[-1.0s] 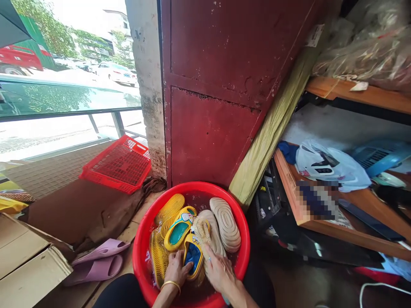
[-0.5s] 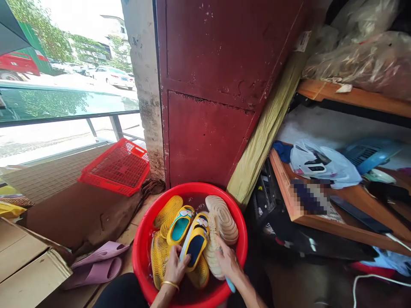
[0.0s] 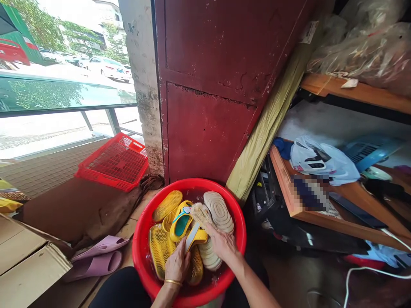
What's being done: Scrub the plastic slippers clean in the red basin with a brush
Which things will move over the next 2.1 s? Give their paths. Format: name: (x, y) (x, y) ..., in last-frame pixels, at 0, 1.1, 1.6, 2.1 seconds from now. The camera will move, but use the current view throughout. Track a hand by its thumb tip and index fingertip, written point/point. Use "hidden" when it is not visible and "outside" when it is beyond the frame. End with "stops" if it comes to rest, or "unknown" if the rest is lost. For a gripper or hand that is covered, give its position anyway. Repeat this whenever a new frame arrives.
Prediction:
scrub brush with blue handle: (205, 221) (200, 279) (225, 252) (223, 254)
left hand: (184, 253)/(185, 241) (182, 241)/(183, 245) stops
right hand: (213, 238)/(205, 225) (216, 301)/(206, 284) (221, 249)/(222, 240) (217, 248)/(218, 240)

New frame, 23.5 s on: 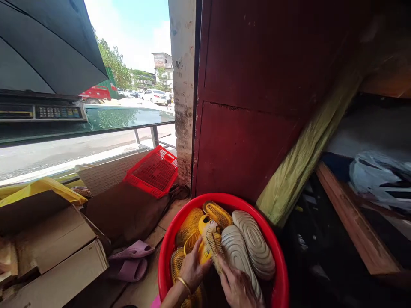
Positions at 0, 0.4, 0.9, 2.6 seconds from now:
scrub brush with blue handle: (215, 248) (224, 243) (241, 277) (221, 252)
large yellow slipper with textured sole: (206, 240) (212, 242) (220, 252) hidden
left hand: (208, 262)/(205, 238) (212, 274)/(212, 243) (214, 243)/(215, 236) unknown
right hand: (226, 272)/(218, 253) (235, 265)/(228, 246) (235, 252)/(235, 237) (239, 275)/(226, 255)

